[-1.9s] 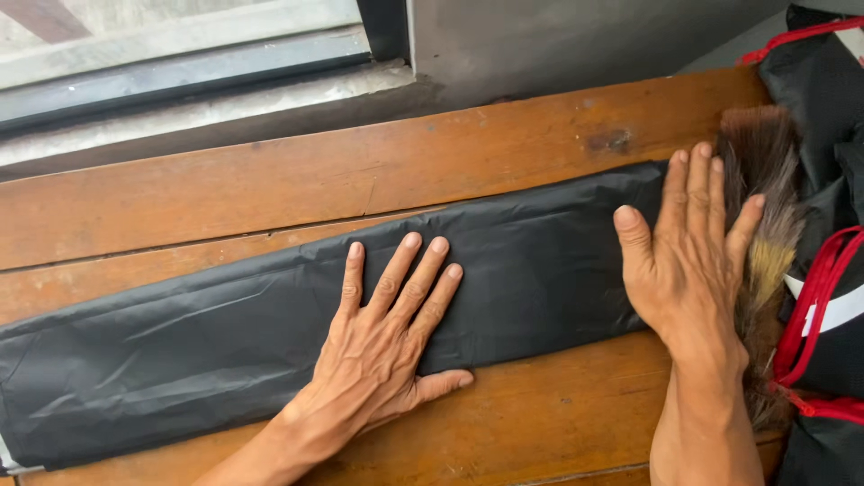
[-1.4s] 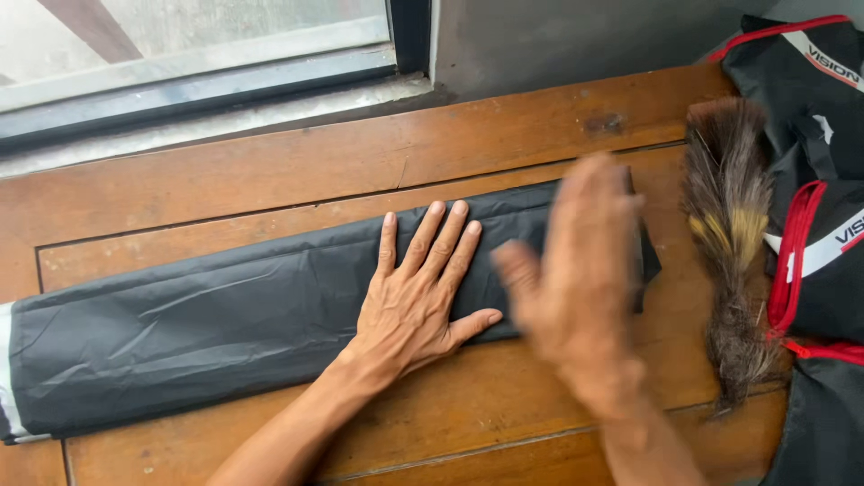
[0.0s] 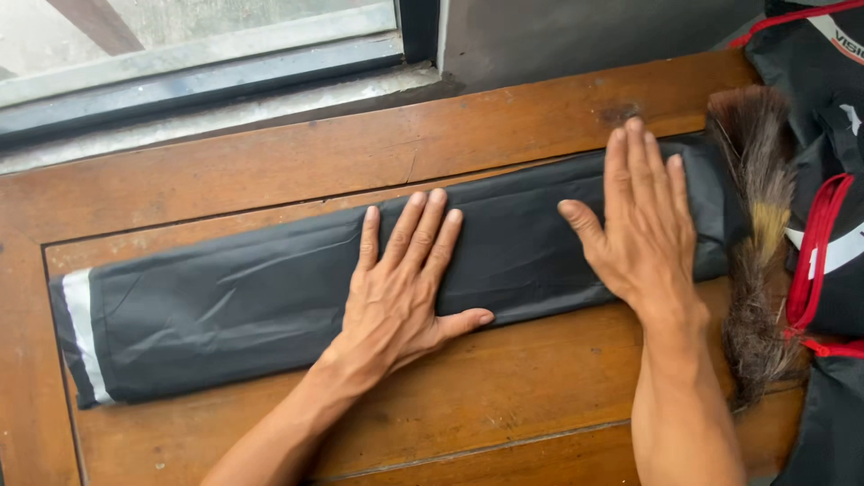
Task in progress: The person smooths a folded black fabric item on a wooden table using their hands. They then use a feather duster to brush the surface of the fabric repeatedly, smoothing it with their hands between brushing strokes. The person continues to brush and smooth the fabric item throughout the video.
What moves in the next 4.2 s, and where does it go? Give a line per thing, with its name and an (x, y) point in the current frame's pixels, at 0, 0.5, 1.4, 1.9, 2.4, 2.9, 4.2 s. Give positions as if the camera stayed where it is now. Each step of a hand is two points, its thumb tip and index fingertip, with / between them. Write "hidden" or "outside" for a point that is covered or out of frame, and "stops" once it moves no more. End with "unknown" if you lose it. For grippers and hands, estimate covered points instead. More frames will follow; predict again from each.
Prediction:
folded black fabric with silver stripe: (398, 270) (398, 262) (397, 273) (403, 265) (426, 260) (378, 276) (368, 274)
left hand: (493, 314)/(459, 210) (491, 311)/(454, 210) (494, 317)/(454, 215) (496, 316)/(458, 214) (450, 323)/(403, 221) (361, 306)/(338, 232) (324, 332)/(225, 249)
right hand: (565, 207)/(621, 130) (557, 201)/(622, 130) (597, 192)/(661, 135) (607, 192)/(674, 132) (564, 222)/(609, 149) (342, 288)/(349, 222) (389, 258)/(428, 188)

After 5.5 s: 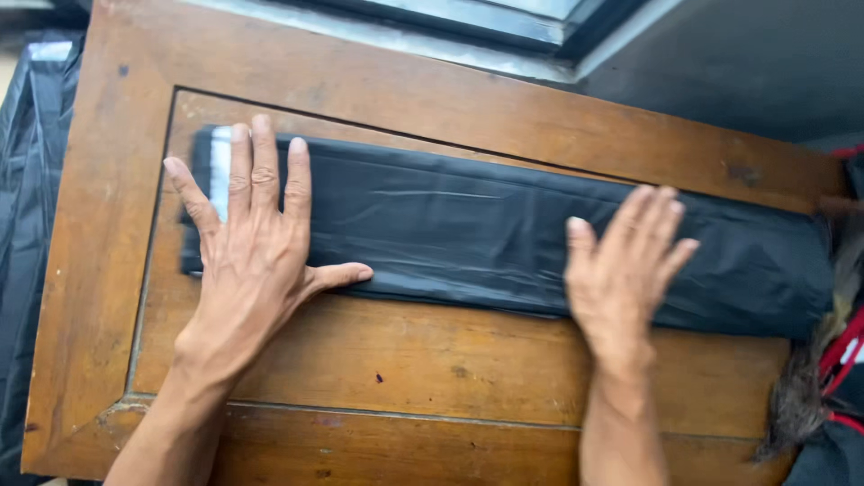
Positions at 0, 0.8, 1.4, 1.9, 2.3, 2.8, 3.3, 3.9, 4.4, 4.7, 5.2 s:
folded black fabric with silver stripe: (506, 236) (498, 242) (459, 244) (446, 235) (425, 240) (431, 240) (499, 234) (494, 234) (492, 236) (488, 234) (506, 235)
brown feather duster: (817, 337) (817, 337) (839, 305) (821, 276) (692, 299) (611, 309) (605, 287) (642, 267) (652, 255) (620, 299) (472, 392)
left hand: (376, 274)/(299, 138) (509, 324)/(507, 216) (622, 346)/(679, 274) (624, 328)/(672, 279) (617, 327)/(672, 270) (588, 332)/(671, 268) (589, 312)/(594, 202) (587, 312)/(587, 202) (587, 312)/(582, 202) (560, 341)/(580, 202) (583, 258)/(596, 193)
right hand: (577, 224)/(648, 191) (726, 243)/(772, 210) (825, 310)/outside (825, 313)/(856, 293) (710, 336)/(721, 290) (615, 360)/(630, 298) (615, 332)/(622, 273) (644, 307)/(656, 249) (666, 291)/(673, 232) (628, 340)/(639, 295) (600, 351)/(582, 303)

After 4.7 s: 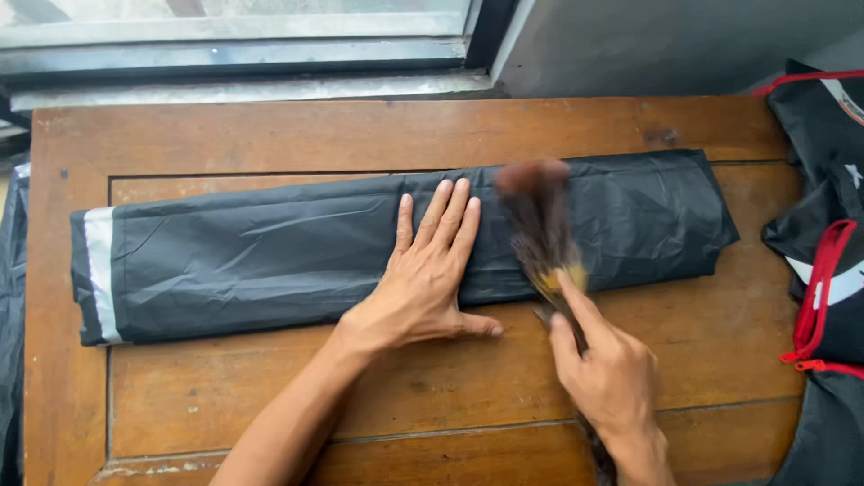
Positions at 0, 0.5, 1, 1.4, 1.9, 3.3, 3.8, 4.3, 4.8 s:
folded black fabric with silver stripe: (402, 248) (411, 246) (420, 241) (427, 240) (498, 223) (509, 223) (512, 224) (420, 241) (389, 238)
brown feather duster: (560, 283) (433, 405) stops
left hand: (500, 336)/(476, 201) (491, 252)/(484, 190) (495, 250)/(484, 185) (497, 254)/(476, 180) (489, 254)/(458, 175) (373, 268)/(295, 176) (366, 269)/(294, 179) (228, 294)/(166, 191) (476, 310)/(487, 218)
right hand: (562, 322)/(561, 276) (497, 338)/(480, 296) (542, 190)/(586, 135) (508, 206)/(543, 144) (462, 228)/(474, 168) (473, 207)/(511, 151) (476, 211)/(504, 145) (646, 177)/(684, 135) (619, 172)/(651, 135)

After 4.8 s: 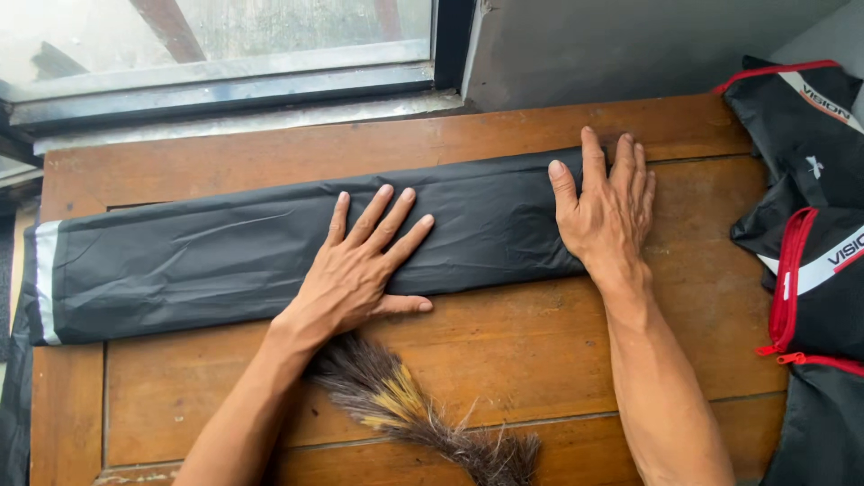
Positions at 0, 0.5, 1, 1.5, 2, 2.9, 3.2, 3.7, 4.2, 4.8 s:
folded black fabric with silver stripe: (344, 243) (317, 243) (315, 246) (314, 242) (320, 243) (346, 236) (401, 220) (405, 221) (485, 206) (463, 208)
brown feather duster: (402, 405) (402, 405) (485, 393) (607, 246) (533, 261) (518, 247) (640, 213) (468, 263) (564, 205) (264, 293)
left hand: (430, 307)/(432, 218) (424, 304)/(423, 216) (423, 306)/(421, 217) (426, 301)/(420, 214) (425, 302)/(419, 213) (419, 296)/(408, 219) (439, 275)/(462, 258) (441, 283)/(445, 284) (247, 203)/(233, 176) (192, 193)/(185, 157)
right hand: (557, 168)/(589, 131) (438, 450)/(424, 384) (555, 434)/(531, 379) (613, 315)/(622, 279) (568, 320)/(565, 282) (542, 310)/(536, 267) (631, 278)/(642, 240) (500, 327)/(483, 282) (557, 269)/(566, 229) (317, 359)/(280, 308)

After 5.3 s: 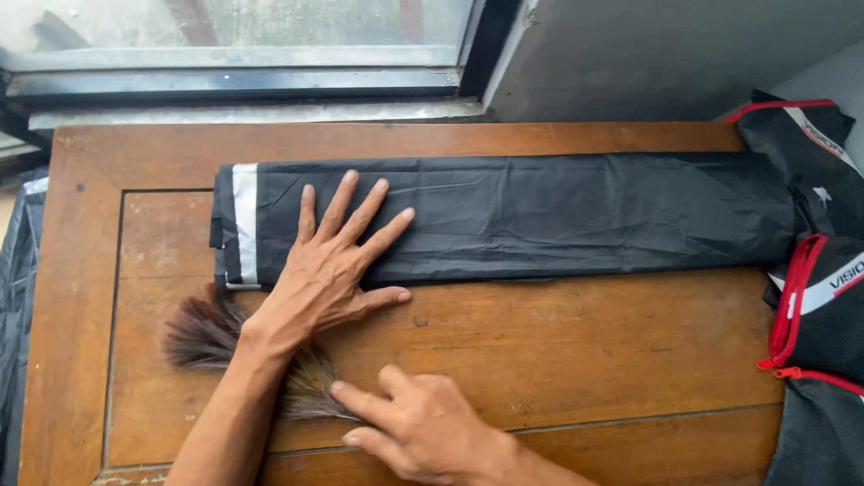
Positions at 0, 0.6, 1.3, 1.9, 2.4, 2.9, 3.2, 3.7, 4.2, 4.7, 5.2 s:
folded black fabric with silver stripe: (506, 219) (502, 214) (380, 263) (350, 247) (236, 317) (261, 312) (254, 310) (285, 311) (324, 277) (354, 243) (354, 237)
brown feather duster: (304, 382) (317, 395) (317, 395) (317, 395) (475, 421) (486, 295) (512, 277) (650, 274) stops
left hand: (407, 294)/(411, 212) (381, 262)/(419, 242) (263, 211)/(269, 204) (466, 247)/(478, 197) (383, 309)/(371, 240) (447, 327)/(431, 238) (448, 326)/(438, 239) (492, 334)/(467, 234) (477, 282)/(485, 215) (501, 292)/(476, 201) (484, 285)/(464, 198)
right hand: (350, 439)/(335, 387) (661, 244)/(626, 213) (551, 203)/(543, 186) (380, 453)/(392, 362) (564, 458)/(559, 421) (526, 379)/(519, 333) (557, 366)/(545, 312) (623, 310)/(644, 287) (435, 272)/(477, 203) (514, 243)/(547, 194) (522, 231)/(563, 189)

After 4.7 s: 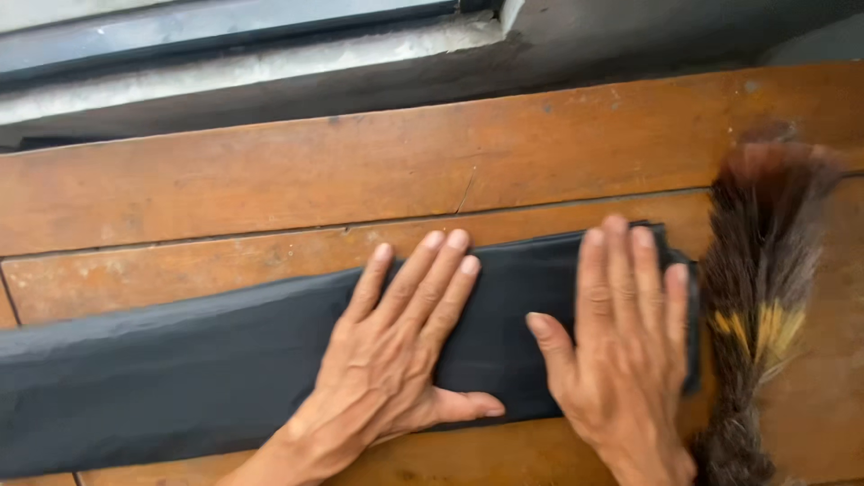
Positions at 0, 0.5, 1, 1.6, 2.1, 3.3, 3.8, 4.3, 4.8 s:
folded black fabric with silver stripe: (277, 362) (276, 350) (281, 370) (395, 341) (402, 342) (416, 353) (407, 359) (395, 383) (377, 372)
left hand: (509, 410)/(474, 259) (483, 407)/(454, 251) (474, 413)/(447, 260) (446, 392)/(418, 243) (463, 394)/(436, 242) (388, 378)/(341, 281) (397, 371)/(354, 278) (197, 339)/(149, 280) (190, 325)/(156, 271)
right hand: (534, 318)/(596, 235) (548, 312)/(626, 231) (473, 364)/(545, 258) (393, 401)/(433, 286) (409, 400)/(462, 283) (374, 382)/(411, 272) (351, 389)/(394, 274) (391, 348)/(465, 251) (246, 375)/(247, 287)

